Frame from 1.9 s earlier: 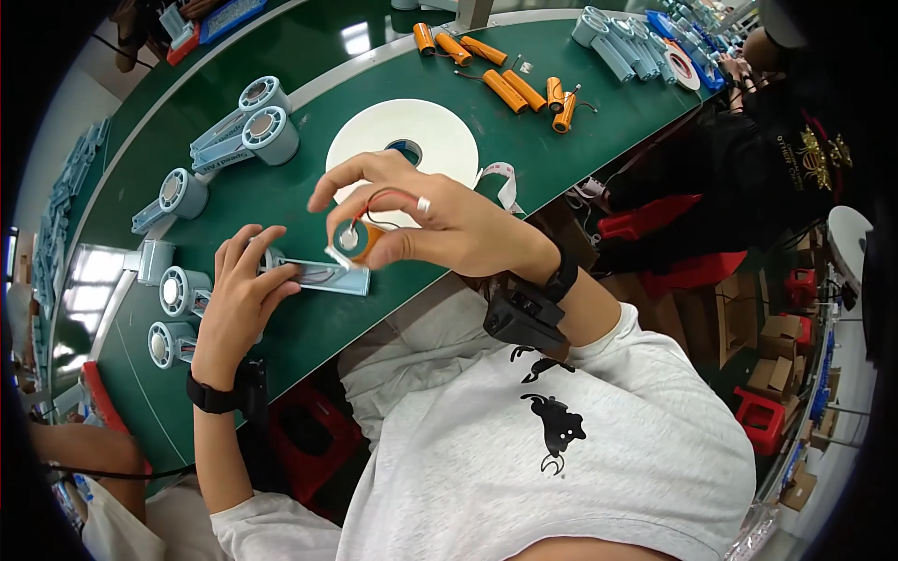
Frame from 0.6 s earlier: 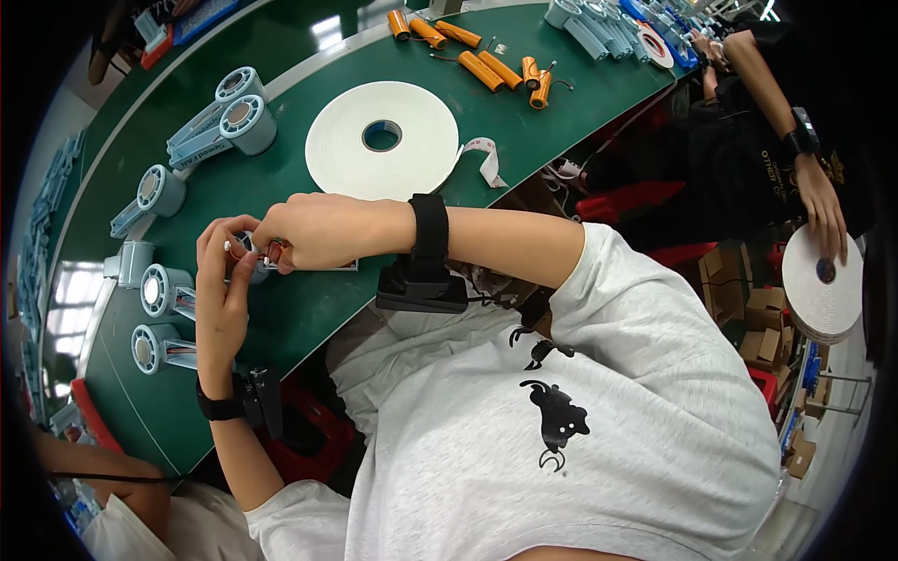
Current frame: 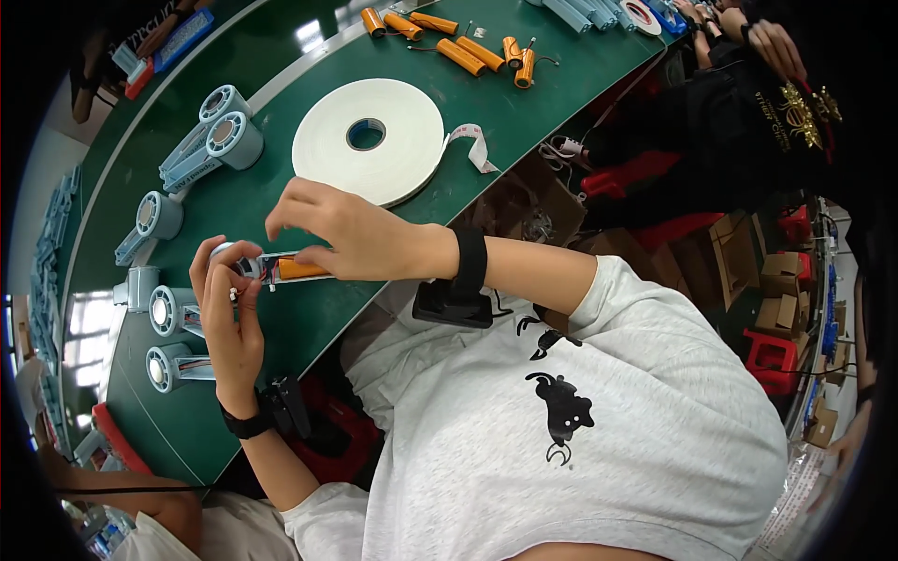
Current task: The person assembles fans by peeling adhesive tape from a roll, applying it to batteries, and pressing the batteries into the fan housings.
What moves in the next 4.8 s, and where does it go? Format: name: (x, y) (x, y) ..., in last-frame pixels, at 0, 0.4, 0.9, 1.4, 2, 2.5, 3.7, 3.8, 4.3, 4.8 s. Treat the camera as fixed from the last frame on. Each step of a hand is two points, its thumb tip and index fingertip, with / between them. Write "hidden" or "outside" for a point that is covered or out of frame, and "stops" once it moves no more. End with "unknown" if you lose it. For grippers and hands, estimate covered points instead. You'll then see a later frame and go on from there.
light blue fan housing: (267, 266) (254, 265) (229, 249) (260, 247) (254, 257) (270, 257) (244, 264) (253, 259) (293, 237) (330, 246)
orange battery with wire: (299, 268) (302, 265) (256, 248) (285, 243) (263, 255) (264, 240) (275, 265) (280, 263) (320, 236) (358, 248)
left hand: (250, 279)/(246, 277) (250, 266)/(249, 245) (263, 272)/(262, 243) (258, 270)/(257, 243) (256, 262)/(254, 232) (260, 268)/(260, 243) (259, 269)/(258, 248) (263, 269)/(256, 247) (278, 266)/(264, 234) (281, 294)/(272, 255)
right hand: (287, 261)/(269, 237) (289, 270)/(284, 262) (307, 268)/(307, 261) (338, 268)/(328, 254) (304, 271)/(295, 261) (322, 264)/(325, 237) (306, 272)/(297, 264) (305, 268)/(296, 264) (325, 259)/(313, 242) (450, 107)/(446, 85)

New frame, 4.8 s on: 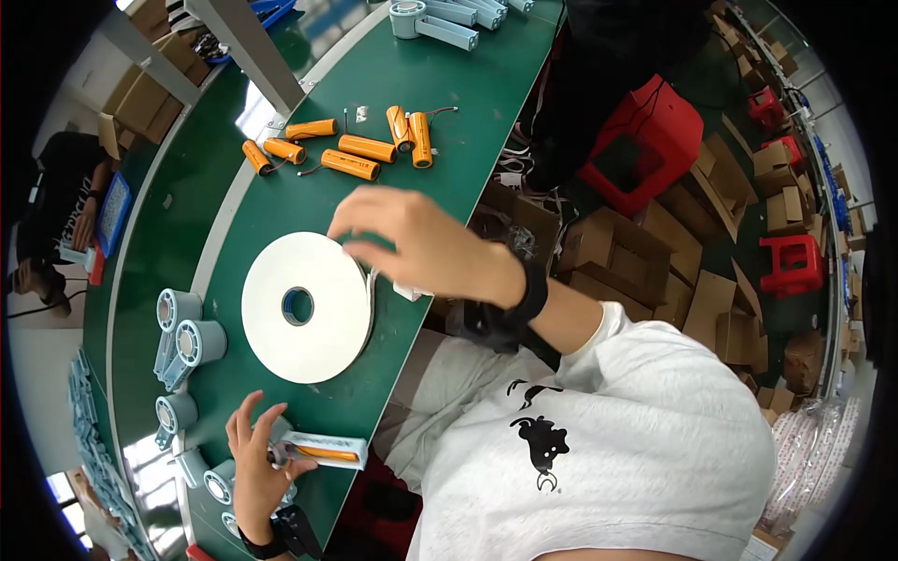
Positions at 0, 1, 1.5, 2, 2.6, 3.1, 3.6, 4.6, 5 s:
white adhesive tape roll: (297, 306) (297, 306) (245, 358) (195, 447) (230, 426) (260, 376) (272, 350) (311, 326) (311, 326)
light blue fan housing: (309, 447) (176, 205) (176, 205) (176, 205) (176, 205) (176, 205) (176, 205) hidden hidden
light blue fan housing: (220, 482) (220, 482) (220, 482) (220, 482) (220, 482) (220, 482) (220, 482) (220, 482) (292, 476)
orange battery with wire: (327, 453) (187, 184) (187, 184) (187, 184) (187, 184) (187, 184) (187, 184) hidden hidden
orange battery with wire: (257, 157) (273, 160) (325, 289) (391, 366) (263, 354) (291, 232) (295, 248) (314, 513) (352, 486)
left hand: (299, 450)/(278, 425) (248, 268)/(218, 248) (331, 371)/(254, 360) (260, 410)/(196, 444) (311, 401)/(243, 427) (339, 357)/(274, 366) (349, 345)/(284, 344) (225, 431)/(199, 400) (294, 490)/(278, 465)
right hand: (348, 260)/(333, 241) (268, 155)/(256, 167) (326, 350)/(309, 294) (386, 407)/(402, 389) (260, 370)/(261, 350) (279, 193)/(280, 192) (266, 228)/(282, 219) (330, 508)/(301, 500) (378, 465)/(362, 460)

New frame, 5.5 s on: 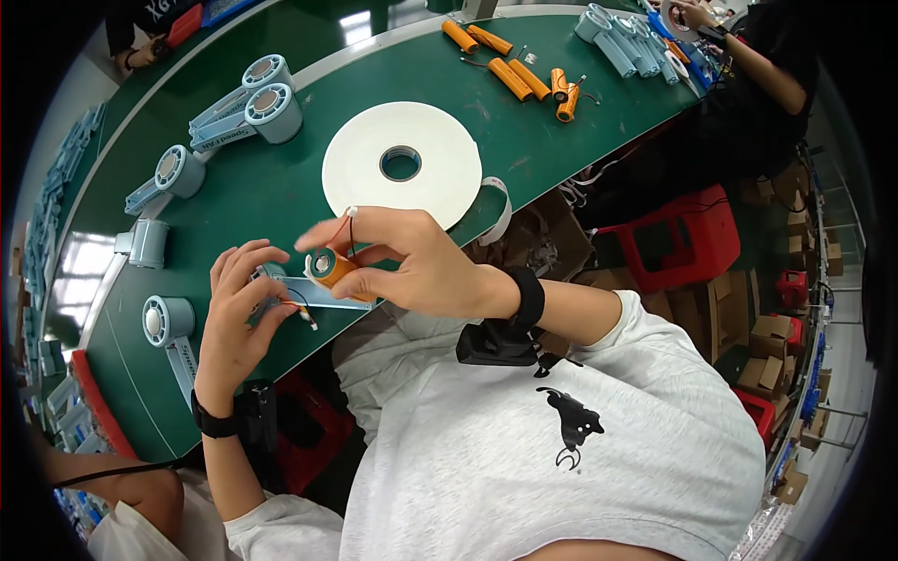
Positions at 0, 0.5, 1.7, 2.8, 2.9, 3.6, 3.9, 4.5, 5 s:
white adhesive tape roll: (400, 164) (400, 164) (400, 164) (216, 173) (205, 181) (247, 186) (292, 166) (412, 165) (412, 165)
light blue fan housing: (292, 289) (284, 284) (347, 3) outside outside outside outside hidden hidden
light blue fan housing: (175, 344) (175, 344) (175, 344) (175, 344) (175, 344) (175, 344) (175, 344) (175, 344) (265, 325)
orange battery with wire: (337, 271) (324, 279) (356, 21) outside outside outside outside hidden hidden
orange battery with wire: (459, 35) (459, 35) (459, 35) (463, 195) (468, 203) (420, 123) (422, 106) (541, 24) (378, 310)
left hand: (280, 300)/(276, 297) (257, 264)/(259, 258) (429, 248)/(402, 185) (301, 218)/(217, 176) (300, 217)/(210, 179) (328, 246)/(255, 196) (363, 217)/(292, 171) (392, 189)/(389, 165) (247, 305)/(207, 295)
right hand: (339, 285)/(322, 261) (331, 294)/(327, 278) (347, 1)/(352, 4) (400, 232)/(407, 216) (405, 239)/(409, 224) (382, 141)/(382, 130) (391, 90)/(386, 91) (573, 7)/outside (388, 329)/(356, 305)

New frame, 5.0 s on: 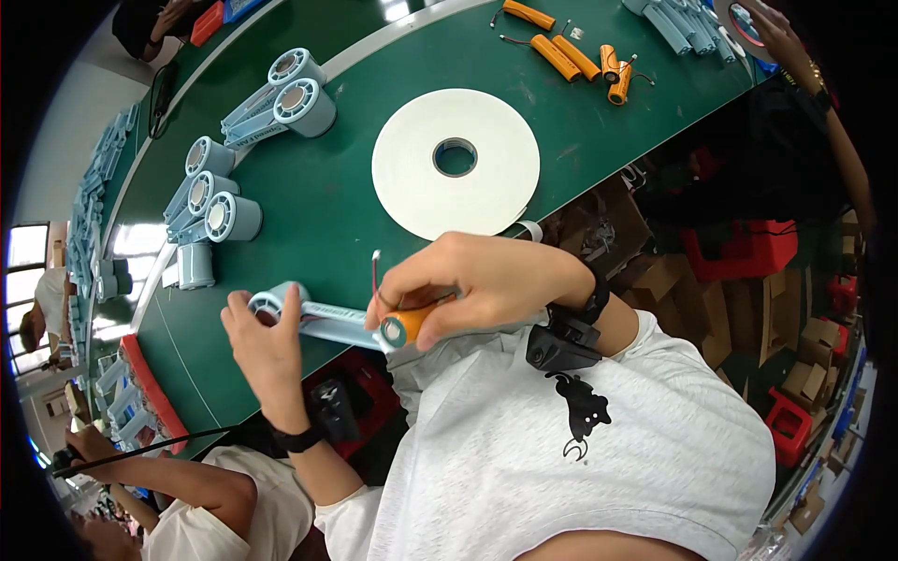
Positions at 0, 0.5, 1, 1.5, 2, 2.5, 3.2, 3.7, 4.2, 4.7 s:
white adhesive tape roll: (453, 157) (453, 157) (453, 157) (453, 157) (453, 157) (453, 157) (286, 153) (285, 189) (246, 204) (288, 198)
light blue fan housing: (309, 318) (335, 309) (331, 312) (327, 318) (299, 246) outside outside stops
orange battery with wire: (406, 325) (385, 292) (375, 308) (371, 313) (338, 258) hidden hidden outside stops
orange battery with wire: (529, 14) (529, 14) (529, 14) (529, 14) (529, 14) (529, 14) (477, 5) (432, 200) (519, 175) (413, 109)
left hand: (293, 295)/(254, 287) (340, 323)/(330, 304) (321, 307)/(320, 299) (306, 306)/(307, 296) (249, 258)/(243, 244) (493, 246)/(462, 169) (374, 205)/(305, 149) (377, 223)/(281, 189) (331, 232)/(238, 185) (380, 228)/(287, 192)
right hand: (421, 336)/(390, 310) (387, 311)/(364, 273) (391, 324)/(371, 304) (358, 309)/(358, 302) (341, 264)/(333, 258) outside/(376, 1) (471, 3)/(431, 0) (387, 221)/(409, 199) (502, 189)/(496, 180) (386, 122)/(395, 96)

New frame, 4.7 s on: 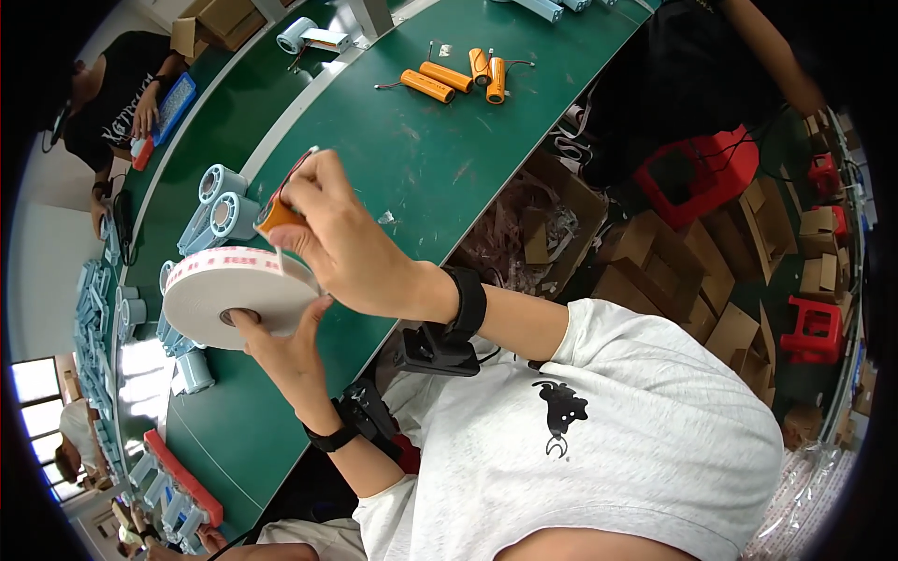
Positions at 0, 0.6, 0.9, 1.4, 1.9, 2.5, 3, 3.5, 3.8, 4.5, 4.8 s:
white adhesive tape roll: (239, 302) (322, 257) (357, 209) (357, 209) (357, 209) (357, 209) (357, 209) (357, 209) (356, 214) (253, 254) (225, 276)
light blue fan housing: (227, 222) (227, 222) (248, 245) (293, 290) (294, 289) (281, 298) (266, 307) (218, 94) (246, 72) stops
orange battery with wire: (281, 215) (426, 9) (407, 41) (345, 170) (341, 271) (316, 303) (310, 306) (226, 96) (259, 75) stops
orange battery with wire: (427, 86) (427, 86) (427, 86) (427, 86) (427, 86) (427, 86) (427, 86) (427, 86) (410, 109) (354, 203) (348, 247)
left hand: (325, 300)/(241, 294) (386, 285)/(338, 257) (264, 200)/(250, 170) (302, 288)/(252, 269) (294, 312)/(288, 271) (296, 304)/(289, 296) (304, 309)/(270, 269) (347, 260)/(287, 201) (397, 285)/(364, 229) (330, 278)/(253, 254) (309, 280)/(222, 276)
right hand: (272, 228)/(275, 202) outside (451, 23)/(395, 19) (395, 159)/(348, 173) (359, 271)/(339, 254) (348, 306)/(328, 300) (327, 292)/(314, 275) (240, 111)/(251, 119) (321, 73)/(325, 69) (333, 227)/(331, 222) (310, 290)/(332, 274)

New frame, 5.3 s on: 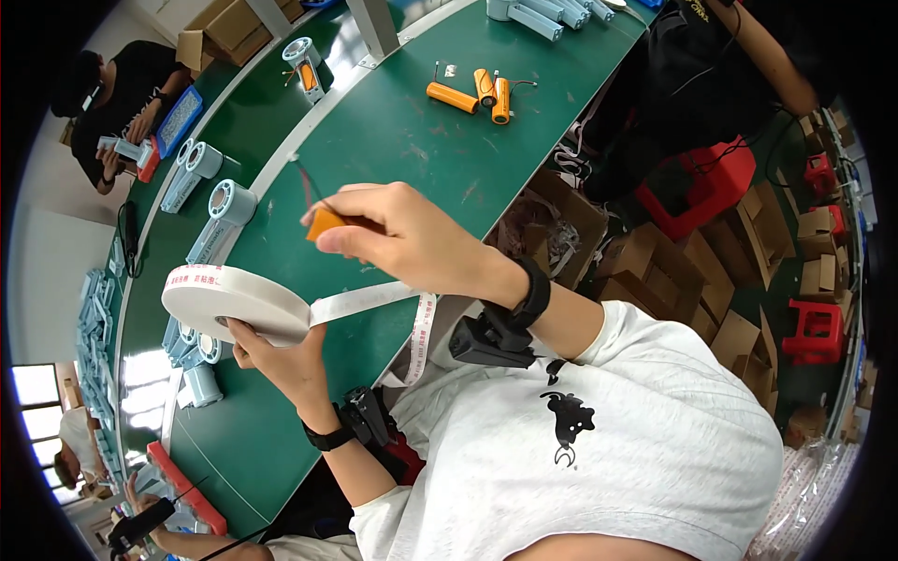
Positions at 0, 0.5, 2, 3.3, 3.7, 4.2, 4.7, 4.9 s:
white adhesive tape roll: (233, 309) (229, 316) (381, 229) stops
light blue fan housing: (223, 217) (223, 217) (335, 357) (360, 346) (350, 350) (343, 357) (341, 354) (344, 346)
orange battery with wire: (328, 224) (294, 224) (419, 266) (386, 326) (371, 333) (366, 344) (362, 354) (366, 343)
left hand: (313, 312)/(230, 316) (306, 305)/(232, 316) (254, 256)/(270, 233) (351, 355)/(341, 350) (328, 351)/(323, 345) (326, 349)/(320, 345) (324, 349)/(319, 334) (325, 340)/(321, 326)
right hand: (321, 243)/(328, 242) (270, 209)/(272, 211) (429, 294)/(407, 262) (390, 337)/(367, 305) (394, 335)/(375, 330) (373, 345)/(361, 343) (376, 351)/(362, 353) (379, 345)/(357, 342)

